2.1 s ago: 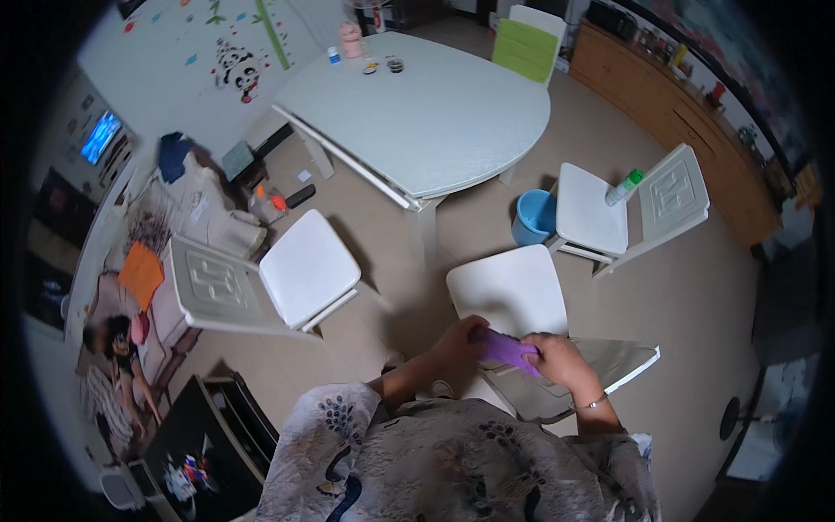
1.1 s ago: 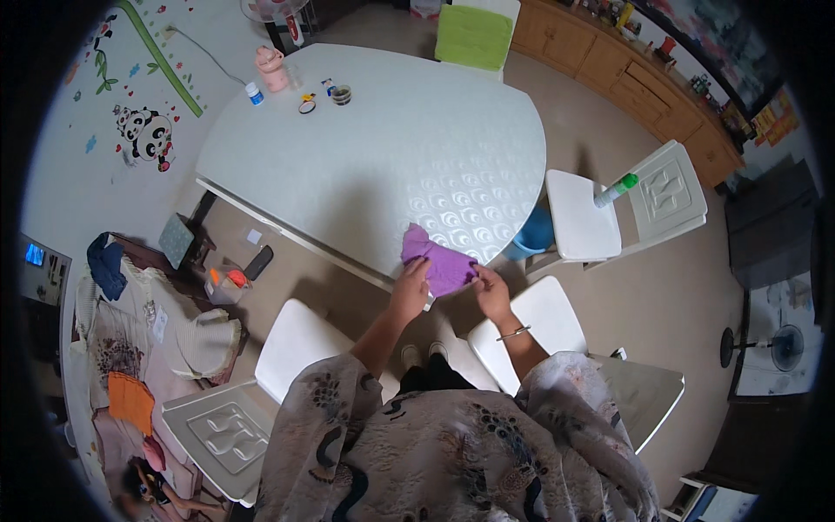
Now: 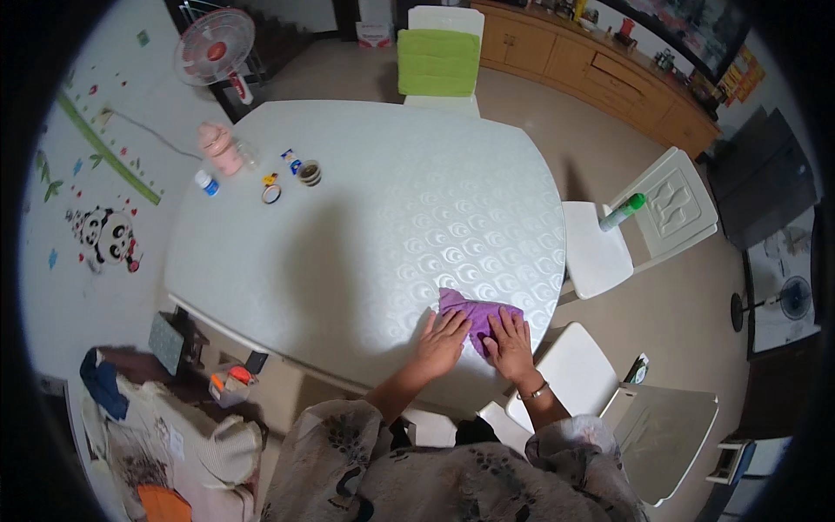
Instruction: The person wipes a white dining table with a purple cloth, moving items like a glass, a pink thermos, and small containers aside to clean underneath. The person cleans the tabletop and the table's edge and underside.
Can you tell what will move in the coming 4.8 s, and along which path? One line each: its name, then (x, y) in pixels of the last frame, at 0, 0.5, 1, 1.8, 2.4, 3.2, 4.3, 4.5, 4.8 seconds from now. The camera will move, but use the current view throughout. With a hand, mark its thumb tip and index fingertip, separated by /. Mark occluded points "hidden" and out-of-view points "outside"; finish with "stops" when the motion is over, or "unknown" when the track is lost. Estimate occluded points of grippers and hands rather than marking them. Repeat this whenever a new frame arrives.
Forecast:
purple cloth: (479, 316) (464, 259) (461, 259) (488, 319) (473, 350) (493, 383) (473, 394) (456, 392) (463, 396)
left hand: (459, 342)/(468, 318) (446, 287)/(452, 261) (434, 278)/(445, 268) (369, 373)/(381, 355) (409, 396)/(420, 374) (433, 392)/(447, 370) (434, 395)/(451, 389) stops
right hand: (486, 339)/(492, 314) (477, 276)/(477, 253) (490, 275)/(481, 260) (485, 345)/(492, 320) (480, 363)/(479, 348) (498, 393)/(501, 383) (478, 395)/(480, 387) (466, 395)/(466, 387) (465, 398)/(464, 391)

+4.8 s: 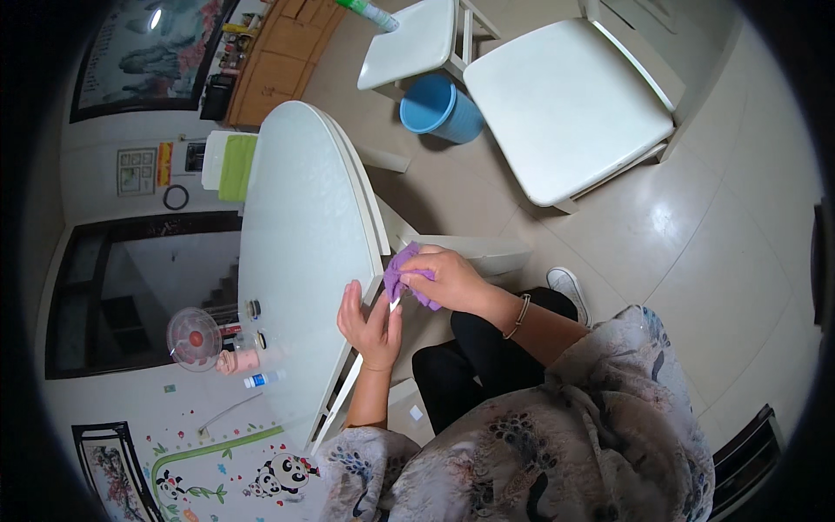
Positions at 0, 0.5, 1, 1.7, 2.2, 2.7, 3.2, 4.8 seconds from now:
purple cloth: (408, 274) (432, 258) (421, 262) (411, 273) (434, 271) (430, 260) (433, 258) (432, 268)
left hand: (396, 306)/(386, 292) (396, 301)/(386, 287) (406, 285)/(393, 277) stops
right hand: (411, 273)/(404, 270) (433, 252)/(430, 249) (412, 262)/(412, 260) (409, 273)/(407, 269) (430, 261)/(430, 262) (416, 260)/(418, 255) (420, 262)/(423, 258) (421, 268)/(423, 264)

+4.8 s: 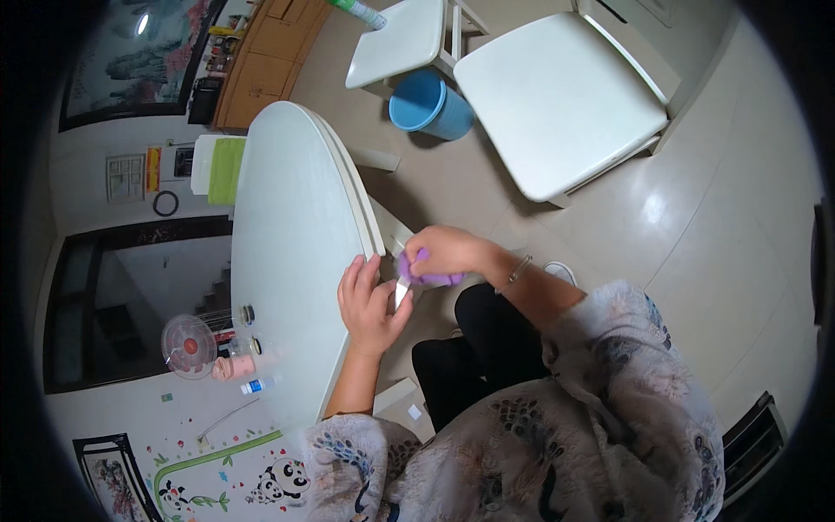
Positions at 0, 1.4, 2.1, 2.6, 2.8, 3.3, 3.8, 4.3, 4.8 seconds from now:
purple cloth: (427, 268) (453, 246) (430, 252) (442, 251) (451, 241) (402, 233) (472, 198) (487, 234) (525, 199)
right hand: (415, 268)/(418, 264) (438, 247)/(442, 245) (438, 249)/(438, 249) (437, 251)/(437, 253) (444, 245)/(441, 248) (407, 237)/(403, 235) (464, 200)/(457, 190) (489, 226)/(478, 222) (530, 175)/(512, 173)

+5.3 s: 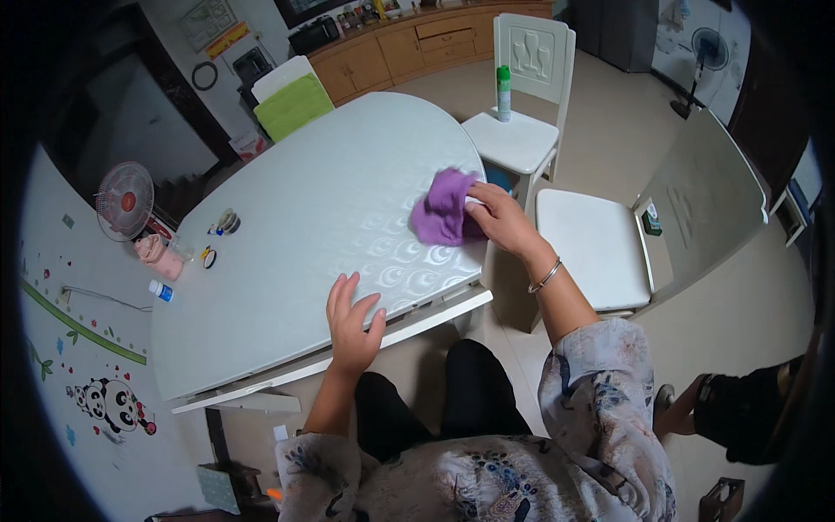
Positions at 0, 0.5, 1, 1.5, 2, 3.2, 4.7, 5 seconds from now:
purple cloth: (447, 209) (453, 236) (417, 275) (422, 270) (409, 280) (322, 228) (277, 317) (275, 283)
left hand: (379, 313)/(375, 299) (442, 245)/(445, 217) (418, 295)/(414, 272) (431, 291)/(423, 268) (425, 303)/(425, 270) (339, 234)/(331, 213) (293, 334)/(287, 307) (291, 290)/(284, 268)
right hand: (471, 212)/(468, 201) (486, 235)/(483, 217) (487, 305)/(487, 289) (473, 304)/(480, 289) (513, 294)/(509, 285) (525, 269)/(521, 260) (494, 255)/(488, 241) (496, 256)/(489, 242)

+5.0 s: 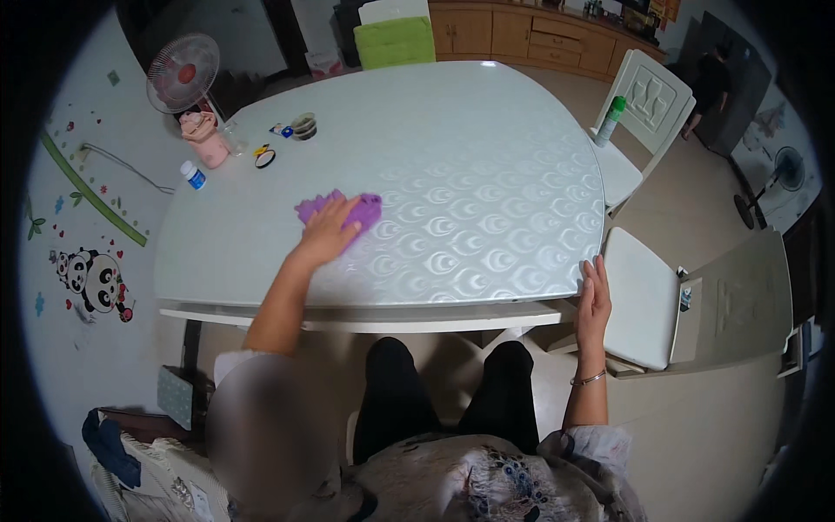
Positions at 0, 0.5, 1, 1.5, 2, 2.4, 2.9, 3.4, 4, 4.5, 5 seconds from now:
purple cloth: (341, 213) (370, 149) (482, 229) (529, 266) (296, 288) (384, 273) (548, 261) (562, 267) (519, 274) (560, 216) (574, 198)
left hand: (357, 227)/(355, 200) (393, 153)/(385, 135) (493, 253)/(506, 224) (536, 301)/(558, 271) (305, 310)/(302, 281) (395, 306)/(398, 271) (553, 300)/(570, 265) (548, 297)/(562, 260) (515, 301)/(524, 259) (329, 266)/(320, 241) (334, 277)/(319, 254)
right hand: (589, 280)/(585, 264) (591, 287)/(587, 270) (590, 278)/(588, 261) (587, 274)/(585, 257) (593, 274)/(590, 259) (599, 272)/(597, 257) (637, 309)/(634, 294) (628, 305)/(630, 289) (560, 296)/(558, 274) (568, 224)/(570, 202) (585, 208)/(585, 188)

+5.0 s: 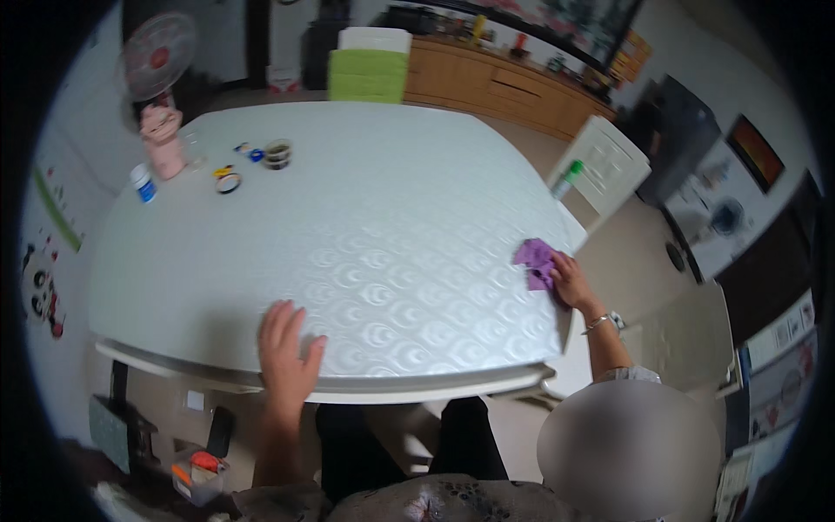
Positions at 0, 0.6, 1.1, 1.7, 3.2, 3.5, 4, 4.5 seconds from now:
purple cloth: (539, 262) (395, 175) (408, 312) (385, 199) (326, 317) stops
left hand: (317, 340)/(302, 313) (327, 350)/(303, 323) (312, 346)/(298, 324) (232, 327)/(219, 310) (211, 296)/(202, 284) (203, 291)/(196, 279) (205, 295)/(198, 284) (208, 299)/(201, 287)
right hand: (550, 272)/(551, 253) (395, 180)/(401, 167) (427, 337)/(413, 299) (382, 208)/(385, 185) (584, 432)/(590, 416) (558, 471)/(563, 464) (491, 515)/(491, 513) (498, 514)/(497, 513)

